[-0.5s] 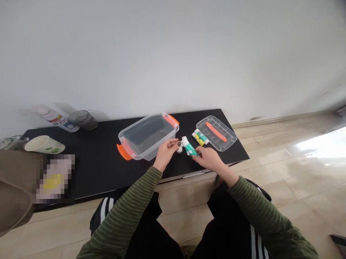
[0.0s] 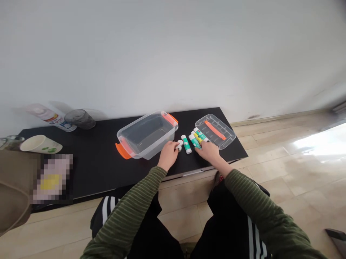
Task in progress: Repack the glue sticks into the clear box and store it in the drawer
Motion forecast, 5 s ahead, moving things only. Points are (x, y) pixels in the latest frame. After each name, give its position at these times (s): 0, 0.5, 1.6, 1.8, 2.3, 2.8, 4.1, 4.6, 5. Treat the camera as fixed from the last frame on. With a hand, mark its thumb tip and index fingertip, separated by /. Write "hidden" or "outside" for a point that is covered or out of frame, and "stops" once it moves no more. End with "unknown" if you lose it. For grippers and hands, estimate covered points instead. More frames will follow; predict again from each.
green and white glue stick: (187, 144) (185, 143) (188, 148) (188, 149) (188, 154) (190, 146) (189, 149) stops
green and white glue stick: (201, 135) (201, 135) (201, 135) (201, 135) (201, 135) (201, 135) (200, 134) (194, 144) (191, 146)
white glue stick cap: (179, 147) (179, 149) (176, 143) (176, 144) (179, 150) (186, 141) stops
left hand: (176, 150)/(181, 146) (179, 152)/(180, 149) (176, 142)/(177, 139) (177, 143)/(178, 141) (179, 149)/(180, 146) (180, 146)/(182, 138) (180, 147)/(181, 144) (178, 140)/(179, 142) (179, 142)/(178, 142)
right hand: (196, 148)/(202, 147) (186, 148)/(189, 145) (195, 152)/(192, 145) (194, 153)/(191, 146) (192, 158)/(190, 156) (191, 153)/(195, 150) (203, 139)/(205, 139) (198, 148)/(196, 143) (199, 149)/(195, 143)

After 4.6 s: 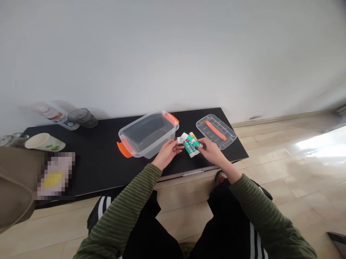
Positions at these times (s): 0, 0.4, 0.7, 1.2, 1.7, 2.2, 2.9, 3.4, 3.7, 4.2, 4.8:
green and white glue stick: (195, 143) (191, 145) (191, 145) (192, 153) (199, 139) (202, 138) stops
yellow glue stick: (194, 137) (194, 137) (194, 137) (194, 137) (194, 137) (202, 135) (202, 132) (193, 145) (187, 147) (187, 151) (179, 159)
white glue stick cap: (180, 140) (180, 143) (181, 144) (182, 149) (194, 133) (199, 132) stops
left hand: (179, 140)/(179, 141) (179, 141)/(179, 142) (181, 142)/(180, 143) (184, 150)/(183, 148) (173, 148)/(176, 140) (177, 150)/(178, 147) (179, 142)/(177, 142) (178, 140)/(178, 143) (177, 140)/(178, 142) (180, 144)/(180, 143) (133, 131)/(128, 123)
right hand: (199, 148)/(196, 143) (200, 149)/(196, 143) (199, 150)/(195, 143) (198, 159)/(195, 154) (201, 145)/(204, 143) (202, 140)/(202, 141) (203, 136)/(205, 136) (196, 147)/(194, 144) (196, 148)/(193, 144) (195, 150)/(190, 145) (189, 157)/(188, 153)

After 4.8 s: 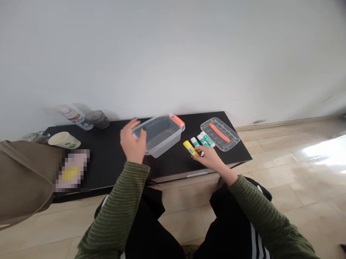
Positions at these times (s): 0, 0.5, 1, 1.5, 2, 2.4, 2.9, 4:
clear plastic box with orange latches: (157, 136) (162, 141) (173, 153) (176, 152) (175, 154) (169, 150) (169, 149) (172, 149)
green and white glue stick: (196, 145) (196, 145) (196, 145) (196, 145) (196, 145) (196, 145) (197, 151) (154, 162)
yellow glue stick: (191, 149) (193, 148) (185, 138) (164, 162) (165, 169) (156, 163) (154, 163) (152, 163)
white glue stick cap: (194, 140) hidden hidden hidden hidden hidden hidden (158, 153)
yellow glue stick cap: (187, 144) (190, 144) (181, 132) (162, 161) (160, 164) (154, 158) stops
left hand: (144, 131)/(140, 123) (141, 144)/(136, 134) (154, 157)/(150, 145) (155, 159)/(153, 147) (156, 159)/(153, 146) (147, 149)/(141, 142) (142, 150)/(141, 150) (147, 149)/(149, 152)
right hand: (194, 157)/(193, 153) (195, 155)/(196, 154) (188, 145)/(187, 140) (169, 165)/(171, 160) (163, 166)/(166, 163) (207, 134)/(205, 134) (195, 145)/(199, 147) (166, 164)/(167, 158)

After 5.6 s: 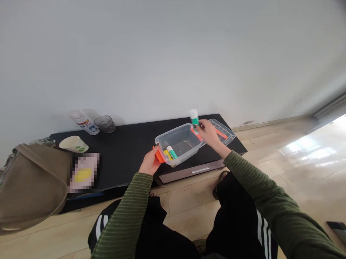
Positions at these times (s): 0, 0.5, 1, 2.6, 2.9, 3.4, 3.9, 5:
clear lid with orange handle: (220, 132) (220, 132) (220, 132) (220, 132) (220, 132) (217, 132) (217, 128) (183, 138)
green and white glue stick: (195, 121) (179, 150) (177, 151) (178, 150) (179, 149) (179, 147) stops
green and white glue stick: (172, 153) (172, 154) (173, 154) (173, 152) (175, 152) (174, 149) stops
green and white glue stick: (209, 138) (209, 138) (209, 138) (182, 148) (187, 145) (191, 142) stops
yellow glue stick: (168, 155) (169, 156) (169, 156) (169, 155) (170, 155) (169, 151) (170, 149) (170, 148)
white glue stick cap: (194, 114) (176, 148) (174, 147) (175, 146) (176, 145) (176, 143) (178, 142) hidden
white glue stick cap: hidden hidden hidden (179, 144) (183, 142) (188, 139) (189, 139) hidden
yellow glue stick cap: (166, 153) (166, 152) (166, 153) (167, 152) (168, 151) (167, 148) (169, 146) hidden
left hand: (159, 146)/(161, 146) (161, 146)/(162, 148) (161, 146)/(162, 147) (161, 146)/(164, 146) (161, 144)/(163, 146) (161, 140)/(162, 143) (162, 138)/(162, 140) (166, 137)/(164, 140)
right hand: (195, 128)/(196, 127) (181, 152)/(183, 149) (193, 128)/(189, 126) (180, 139)/(182, 134) (203, 130)/(200, 127) (228, 145)/(223, 143) (225, 136)/(221, 135) (201, 128)/(200, 124)

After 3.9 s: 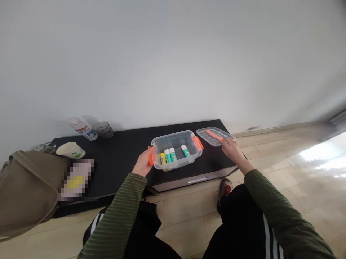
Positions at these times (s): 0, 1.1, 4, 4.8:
clear plastic box with orange latches: (176, 151) (179, 151) (192, 196) (182, 199)
clear lid with orange handle: (215, 136) (179, 146) (192, 191) (182, 194)
white cabinet drawer: (198, 179) (198, 179) (209, 219) (207, 218)
left hand: (155, 147)/(156, 149) (159, 146)/(157, 148) (172, 195)/(171, 193) (166, 197)/(165, 199)
right hand: (224, 145)/(219, 144) (197, 136)/(197, 132) (207, 224)/(208, 217) (205, 218)/(208, 217)

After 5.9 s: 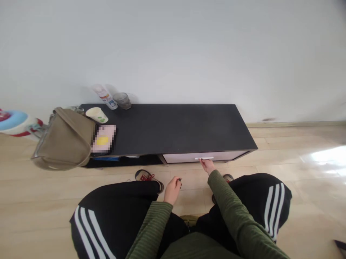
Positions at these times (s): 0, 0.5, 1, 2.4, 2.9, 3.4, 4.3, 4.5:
clear plastic box with orange latches: hidden hidden hidden (185, 163) (189, 179) (227, 171) (196, 126) (195, 127)
clear lid with orange handle: hidden hidden hidden (186, 159) (189, 175) (225, 166) (196, 119) (196, 120)
white cabinet drawer: (204, 157) (206, 157) (206, 157) (206, 157) (206, 157) (207, 181) (204, 155) (204, 155)
left hand: (179, 181)/(181, 180) (189, 208)/(197, 189) (184, 172)/(181, 149) (138, 183)/(134, 171) (181, 201)/(183, 202) (189, 188)/(191, 187) (176, 116)/(177, 124) (176, 115)/(177, 122)
right hand: (199, 159)/(203, 158) (205, 192)/(196, 180) (216, 165)/(214, 148) (200, 163)/(201, 161) (202, 174)/(207, 170) (244, 162)/(246, 154) (215, 124)/(214, 122) (215, 122)/(213, 122)

